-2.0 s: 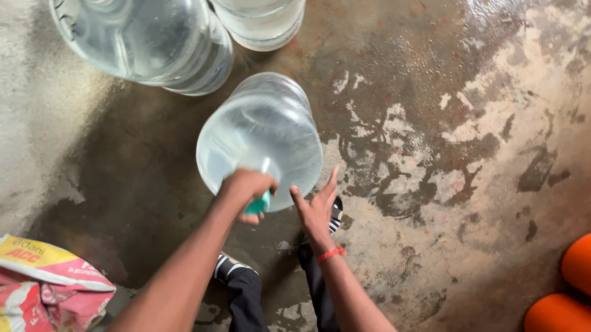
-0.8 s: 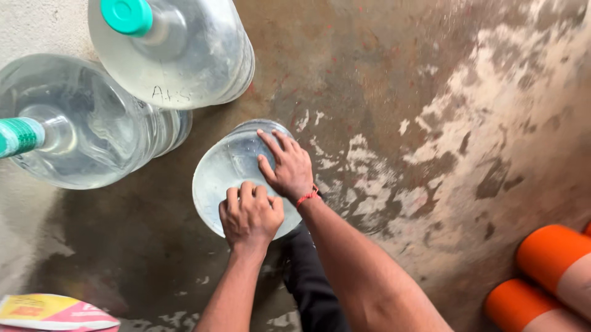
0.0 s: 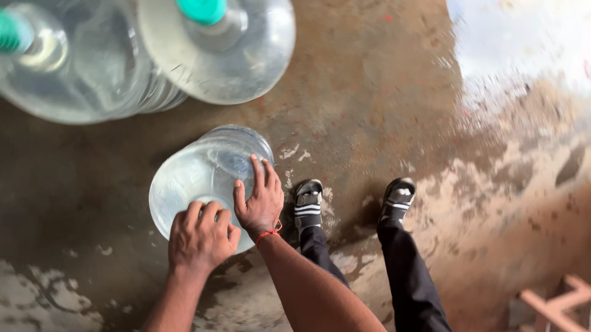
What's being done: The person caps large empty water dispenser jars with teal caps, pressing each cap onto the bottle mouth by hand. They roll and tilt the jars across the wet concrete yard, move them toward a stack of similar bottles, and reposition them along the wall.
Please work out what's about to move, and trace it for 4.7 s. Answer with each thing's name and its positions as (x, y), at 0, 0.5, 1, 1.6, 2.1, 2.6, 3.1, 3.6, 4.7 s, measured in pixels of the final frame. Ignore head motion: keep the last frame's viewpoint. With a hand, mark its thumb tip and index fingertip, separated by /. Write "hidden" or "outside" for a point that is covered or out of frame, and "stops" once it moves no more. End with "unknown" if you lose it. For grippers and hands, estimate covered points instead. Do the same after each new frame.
large clear water jar with teal cap: (211, 186) (216, 197) (202, 217) (226, 210) (278, 198) (335, 148) (385, 109) (405, 48) (389, 39)
left hand: (227, 223)/(223, 222) (230, 218)/(225, 215) (204, 224)/(150, 217) (216, 240)/(241, 215) (278, 223)/(298, 221) (376, 226)/(348, 214) (382, 163)/(356, 129) (401, 15)/(386, 21) (436, 13)/outside
right hand: (237, 183)/(254, 156) (238, 178)/(258, 149) (211, 176)/(213, 145) (202, 251)/(213, 249) (303, 243)/(301, 246) (358, 220)/(346, 215) (389, 173)/(369, 161) (419, 64)/(441, 17) (383, 117)/(388, 52)

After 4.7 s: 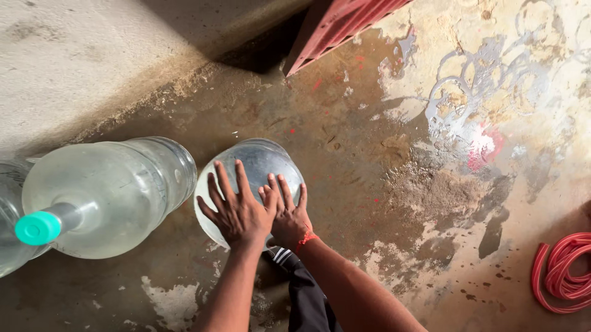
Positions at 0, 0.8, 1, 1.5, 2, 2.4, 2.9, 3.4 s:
large clear water jar with teal cap: (250, 191) (254, 201) (253, 199) (290, 209) (332, 170) (399, 148) (406, 149) (380, 145)
left hand: (270, 184)/(236, 161) (206, 237)/(209, 217) (231, 245)/(260, 229) (273, 233)/(294, 218) (330, 223)/(309, 211) (407, 151)/(401, 149) (424, 164)/(441, 111) (413, 166)/(412, 129)
right hand: (267, 240)/(264, 188) (240, 205)/(239, 184) (235, 229)/(226, 210) (291, 260)/(291, 247) (344, 235)/(334, 230) (405, 187)/(444, 149) (392, 159)/(421, 116) (386, 187)/(385, 128)

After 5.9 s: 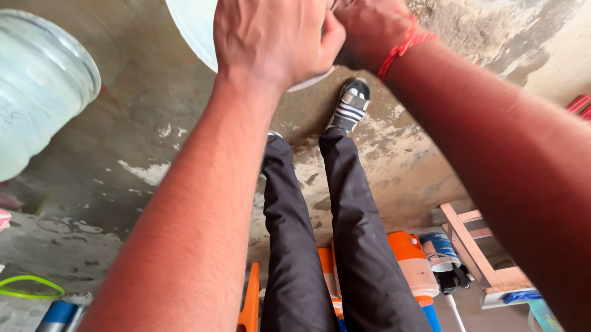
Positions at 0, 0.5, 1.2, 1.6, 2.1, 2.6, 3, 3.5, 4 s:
large clear water jar with teal cap: (245, 23) outside outside outside outside outside outside outside outside
left hand: (323, 17)/(309, 9) (315, 43)/(309, 29) (290, 32)/(284, 35) (294, 24)/(287, 30) (312, 21)/(307, 22) outside (273, 109)/(297, 88) (295, 43)/outside (355, 52)/(395, 23)
right hand: (334, 31)/(335, 9) (304, 33)/outside (299, 27)/outside (308, 23)/outside (315, 28)/outside (336, 43)/outside outside outside/(292, 18) (371, 42)/(364, 52)

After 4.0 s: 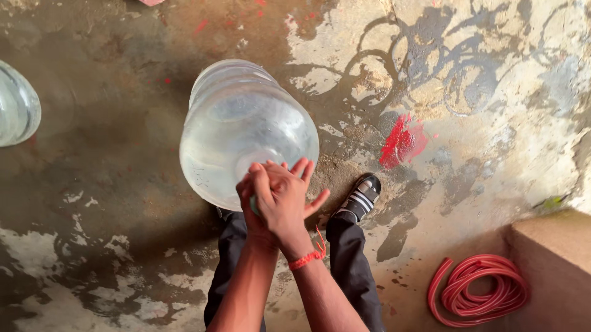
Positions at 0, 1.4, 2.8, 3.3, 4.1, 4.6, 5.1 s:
large clear water jar with teal cap: (248, 135) (365, 141) (374, 141) (374, 140) (383, 140) (388, 139) (435, 139)
left hand: (247, 175)/(277, 164) (353, 150)/(352, 139) (422, 123)/(403, 123) (410, 121)/(397, 122) (433, 104)/(407, 105) (368, 173)/(408, 166) (435, 150)/(444, 145)
right hand: (257, 171)/(256, 178) (408, 216)/(419, 210) (400, 187)/(390, 115) (397, 189)/(387, 117) (400, 150)/(389, 102) (372, 164)/(370, 153) (467, 170)/(460, 167)

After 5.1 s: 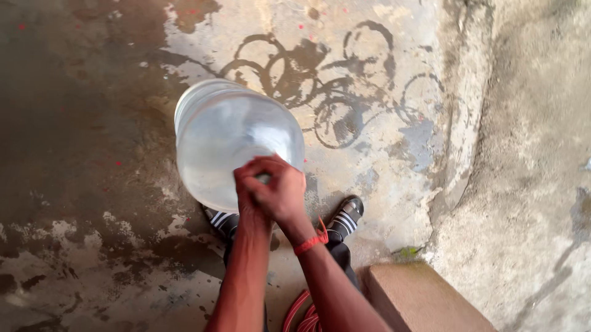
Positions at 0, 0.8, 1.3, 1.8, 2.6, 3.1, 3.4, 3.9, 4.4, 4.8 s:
large clear water jar with teal cap: (238, 145) (356, 120) (360, 105) (360, 106) (352, 113) (353, 112) (374, 103) (372, 105) (390, 114) (421, 109)
left hand: (249, 159)/(257, 156) (341, 133)/(365, 100) (365, 129)/(361, 113) (405, 129)/(390, 99) (424, 154)/(400, 119) (417, 142)/(389, 110) (445, 121)/(418, 80) (354, 122)/(394, 115) (363, 137)/(384, 125) (419, 151)/(410, 163)
right hand: (253, 180)/(252, 177) (364, 202)/(367, 198) (393, 185)/(394, 176) (351, 150)/(377, 93) (366, 154)/(380, 121) (360, 152)/(368, 115) (385, 120)/(390, 93) (352, 137)/(354, 130) (383, 158)/(382, 148) (461, 153)/(452, 150)

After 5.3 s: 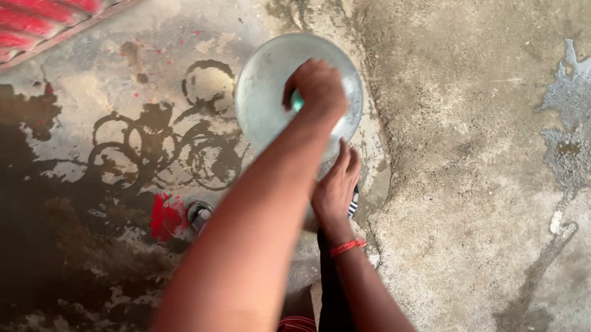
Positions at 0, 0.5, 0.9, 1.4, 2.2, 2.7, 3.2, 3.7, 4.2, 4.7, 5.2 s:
large clear water jar with teal cap: (298, 97) (306, 93) (306, 96) (298, 95) (295, 96) (290, 97) (287, 96) (284, 93) (284, 91) (285, 97) (287, 96)
left hand: (309, 110)/(310, 98) (340, 84)/(320, 85) (343, 91)/(324, 93) (317, 124)/(319, 107) (298, 101)/(292, 93) (298, 73)/(289, 64) (301, 43)/(290, 41) (314, 54)/(304, 49) (325, 92)/(314, 67) (326, 110)/(325, 84) (334, 106)/(338, 88)
right hand: (309, 170)/(343, 141) (295, 153)/(315, 88) (296, 149)/(324, 85) (289, 141)/(316, 89) (286, 104)/(315, 77) (233, 70)/(294, 125) (250, 88)/(304, 109) (274, 97)/(314, 112) (265, 98)/(249, 157) (255, 116)/(221, 121) (262, 110)/(228, 116)

